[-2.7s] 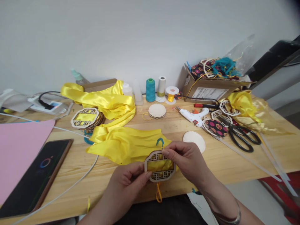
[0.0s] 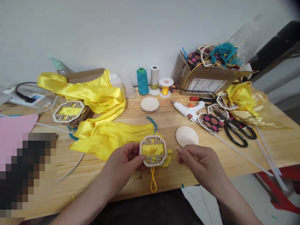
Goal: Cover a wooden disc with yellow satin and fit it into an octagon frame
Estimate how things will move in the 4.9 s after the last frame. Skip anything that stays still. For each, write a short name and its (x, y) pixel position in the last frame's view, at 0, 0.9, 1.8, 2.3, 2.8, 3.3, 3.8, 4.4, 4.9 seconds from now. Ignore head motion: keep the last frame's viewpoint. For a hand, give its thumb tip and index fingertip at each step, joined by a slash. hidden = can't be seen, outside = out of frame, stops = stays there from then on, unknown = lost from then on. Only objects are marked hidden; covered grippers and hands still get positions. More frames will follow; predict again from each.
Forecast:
black marker with red end: (206, 99) (206, 99) (206, 99) (206, 99) (206, 99) (206, 99) (206, 99) (202, 98) (206, 92)
red marker cap: (194, 99) (194, 99) (194, 99) (194, 99) (194, 99) (194, 99) (194, 99) (192, 98) (196, 93)
left hand: (150, 154)/(149, 149) (149, 155)/(148, 148) (140, 152)/(143, 148) (134, 170)/(137, 171) (139, 160)/(150, 151) (149, 156)/(152, 143) (149, 157)/(155, 147) (155, 158)/(155, 150) (154, 158)/(154, 151)
right hand: (178, 149)/(180, 166) (164, 159)/(149, 150) (157, 158)/(148, 150) (158, 158)/(147, 150) (157, 158)/(148, 148) (157, 158)/(145, 145) (167, 157)/(152, 147) (207, 96)/(203, 99) (204, 94)/(201, 94)

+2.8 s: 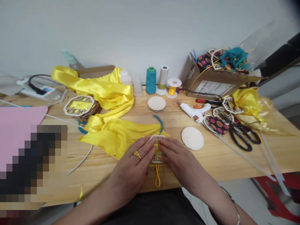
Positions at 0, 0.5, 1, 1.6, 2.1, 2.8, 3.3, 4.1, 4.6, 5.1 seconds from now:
black marker with red end: (212, 103) (212, 103) (212, 103) (208, 101) (213, 95) (174, 157) (187, 158) (229, 135) (201, 134) (186, 129)
red marker cap: (201, 101) (201, 101) (201, 101) (198, 99) (203, 95) (159, 155) (153, 160) (130, 113) (140, 115) (140, 115)
left hand: (146, 157)/(158, 149) (156, 153)/(158, 141) (156, 154)/(161, 145) (162, 156)/(161, 148) (160, 156)/(160, 148) (154, 158)/(160, 147) (155, 159)/(158, 154) (130, 117)/(126, 104) (161, 162)/(167, 148) (157, 160)/(164, 150)
right hand: (163, 156)/(155, 145) (163, 156)/(152, 142) (174, 155)/(159, 144) (213, 99)/(209, 101) (211, 97)/(207, 96) (175, 160)/(163, 152) (172, 167)/(168, 157) (222, 125)/(216, 127) (194, 133)/(192, 129) (178, 128)/(178, 129)

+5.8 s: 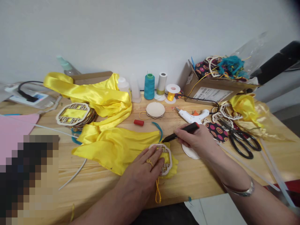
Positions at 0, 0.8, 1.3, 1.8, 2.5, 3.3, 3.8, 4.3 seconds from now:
black marker with red end: (181, 133) (180, 133) (187, 138) (197, 150) (193, 148) (197, 158) (197, 149) (194, 163)
right hand: (173, 130)/(176, 135) (173, 131)/(176, 135) (179, 137)/(181, 140) (189, 148)/(190, 152) (185, 147)/(184, 147) (186, 159)/(185, 160) (189, 149)/(189, 149) (183, 164)/(183, 167)

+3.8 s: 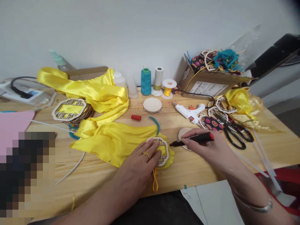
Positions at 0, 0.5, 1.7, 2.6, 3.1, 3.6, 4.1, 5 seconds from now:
black marker with red end: (192, 140) (188, 153) (190, 149) (190, 146) (188, 155) (194, 146) (190, 178) (187, 183)
left hand: (150, 160)/(162, 152) (150, 161)/(161, 152) (150, 161)/(161, 152) (150, 161)/(161, 152) (150, 160)/(162, 151) (150, 161)/(161, 152) (149, 162)/(163, 153) (144, 163)/(162, 154)
right hand: (184, 140)/(184, 141) (178, 155)/(178, 158) (181, 150)/(180, 151) (180, 146)/(180, 147) (178, 159)/(177, 161) (184, 147)/(183, 148) (180, 179)/(179, 179) (180, 183)/(177, 178)

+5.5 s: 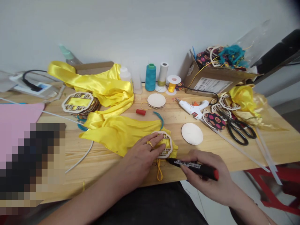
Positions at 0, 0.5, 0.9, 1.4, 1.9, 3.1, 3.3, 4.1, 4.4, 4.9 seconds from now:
black marker with red end: (192, 167) (184, 175) (174, 182) (178, 183) (217, 152) (134, 140) (132, 142) (127, 146) (128, 143) (127, 146)
left hand: (150, 155)/(167, 146) (156, 151)/(170, 141) (156, 149)/(169, 134) (156, 148)/(169, 135) (159, 151)/(169, 144) (192, 186)/(181, 145) (191, 186)/(179, 147) stops
right hand: (184, 167)/(183, 167) (178, 177)/(173, 170) (168, 181)/(164, 176) (172, 181)/(168, 176) (206, 147)/(206, 143) (136, 153)/(146, 149) (135, 154)/(144, 151) (133, 155)/(139, 153) stops

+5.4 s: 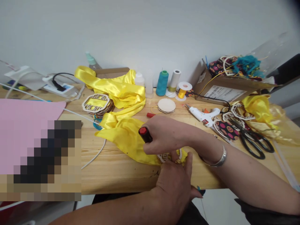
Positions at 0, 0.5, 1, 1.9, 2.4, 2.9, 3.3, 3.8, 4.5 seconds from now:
black marker with red end: (146, 135) (145, 132) (150, 130) (153, 127) (161, 120) (163, 122) (171, 120) (174, 120) (189, 120)
right hand: (149, 146)/(157, 145) (149, 143)/(155, 140) (151, 140)/(159, 136) (153, 133)/(160, 130) (160, 124)/(165, 124) (161, 125)/(162, 127) (168, 122)/(168, 125) (170, 121)/(170, 124) (184, 124)/(184, 126)

